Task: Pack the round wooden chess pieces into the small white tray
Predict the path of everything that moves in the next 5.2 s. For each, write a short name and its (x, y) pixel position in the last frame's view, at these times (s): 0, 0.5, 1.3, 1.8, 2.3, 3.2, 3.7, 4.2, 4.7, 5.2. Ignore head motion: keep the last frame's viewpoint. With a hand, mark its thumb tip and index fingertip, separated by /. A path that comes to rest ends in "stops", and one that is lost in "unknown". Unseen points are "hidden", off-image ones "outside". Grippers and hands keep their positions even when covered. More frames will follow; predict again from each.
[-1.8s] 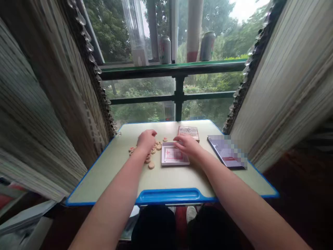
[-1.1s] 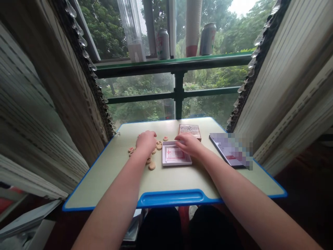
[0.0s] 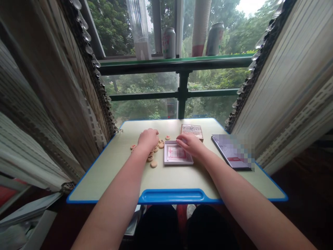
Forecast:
left hand: (155, 136)/(158, 134) (158, 137)/(159, 136) (134, 126)/(137, 126) (151, 149)/(148, 148) (148, 145)/(148, 147) (147, 142)/(151, 142) (150, 145)/(152, 142) (150, 138)/(148, 142) (149, 136)/(149, 141) (151, 132)/(154, 137)
right hand: (177, 140)/(176, 141) (176, 141)/(176, 142) (173, 143)/(171, 143) (174, 141)/(173, 142) (175, 141)/(174, 143) (174, 142)/(174, 146) (171, 157)/(168, 140) (178, 162)/(168, 140) (162, 153)/(161, 142) (169, 173)/(161, 145)

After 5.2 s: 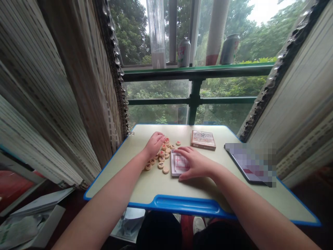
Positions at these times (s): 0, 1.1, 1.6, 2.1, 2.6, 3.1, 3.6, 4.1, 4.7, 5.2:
left hand: (163, 137)/(166, 142) (170, 149)/(171, 151) (171, 152)/(173, 150) (171, 156)/(173, 150) (172, 156)/(172, 153) (171, 150)/(173, 150) (170, 150)/(174, 151) (164, 145)/(169, 145) (173, 152)/(169, 149) (172, 150)/(170, 150)
right hand: (181, 181)/(173, 151) (178, 158)/(180, 157) (177, 157)/(177, 157) (178, 156)/(175, 156) (178, 159)/(174, 156) (179, 159)/(174, 157) (179, 161)/(173, 157) (181, 178)/(175, 149) (182, 175)/(178, 149) (181, 174)/(179, 149)

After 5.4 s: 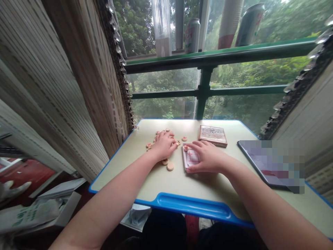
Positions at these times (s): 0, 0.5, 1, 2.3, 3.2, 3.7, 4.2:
left hand: (177, 143)/(176, 145) (176, 142)/(176, 144) (173, 140)/(174, 140) (168, 142)/(168, 142) (157, 145)/(158, 142) (162, 148)/(160, 145) (161, 147)/(160, 143)

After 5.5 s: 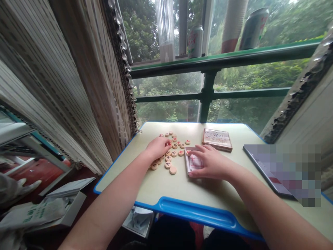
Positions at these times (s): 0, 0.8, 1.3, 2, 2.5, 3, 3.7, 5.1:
round wooden chess piece: (173, 170) (174, 173) (176, 169) (186, 148) (187, 143) (188, 144) (189, 145) (191, 143)
left hand: (171, 146)/(170, 145) (164, 140)/(167, 140) (167, 140)/(170, 140) (188, 150)/(187, 147) (185, 145)/(187, 138) (188, 146)/(192, 143) (188, 147)/(190, 145) (190, 148)/(190, 141)
right hand: (190, 175)/(188, 152) (176, 176)/(177, 175) (176, 169)/(175, 170) (187, 149)/(185, 145) (189, 144)/(188, 145) (188, 148)/(187, 144) (187, 148)/(189, 146) (190, 149)/(189, 143)

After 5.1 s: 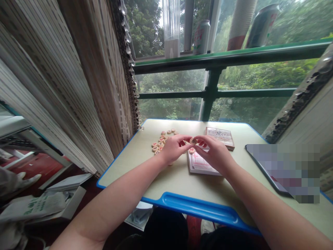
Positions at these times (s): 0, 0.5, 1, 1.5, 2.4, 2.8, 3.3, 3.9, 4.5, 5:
left hand: (193, 145)/(193, 138) (191, 145)/(194, 140) (190, 145)/(191, 138) (187, 150)/(190, 151) (184, 146)/(184, 147) (184, 147)/(183, 148) (185, 148)/(186, 149) (183, 146)/(186, 147) (185, 148)/(183, 147) (180, 147)/(184, 145)
right hand: (194, 146)/(193, 141) (195, 146)/(193, 142) (194, 147)/(194, 143) (192, 151)/(193, 150) (192, 150)/(193, 150) (192, 150)/(194, 151) (194, 151)/(190, 149) stops

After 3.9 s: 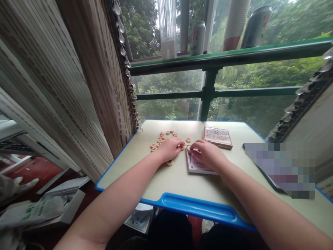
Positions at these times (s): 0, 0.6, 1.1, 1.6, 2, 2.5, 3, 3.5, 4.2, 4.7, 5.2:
small white tray: (202, 160) (202, 160) (202, 160) (205, 161) (205, 162) (198, 163) (194, 166) stops
round wooden chess piece: hidden hidden hidden hidden hidden hidden hidden (171, 135) (181, 142) hidden hidden
left hand: (182, 147)/(185, 147) (184, 148)/(182, 147) (179, 147)/(183, 145) (173, 139)/(177, 138) (168, 139)/(169, 137) (169, 139)/(169, 137) (168, 138)/(171, 136) (173, 136)/(173, 134) (184, 144)/(188, 141) (183, 155)/(184, 150) (175, 140)/(172, 141)
right hand: (193, 151)/(191, 150) (193, 150)/(190, 150) (192, 152)/(189, 150) (198, 147)/(197, 142) (201, 148)/(196, 147) (195, 148)/(190, 149) (190, 146)/(188, 147) (186, 147)/(183, 147) (183, 144)/(181, 140) (194, 143)/(194, 144) (193, 144)/(195, 144)

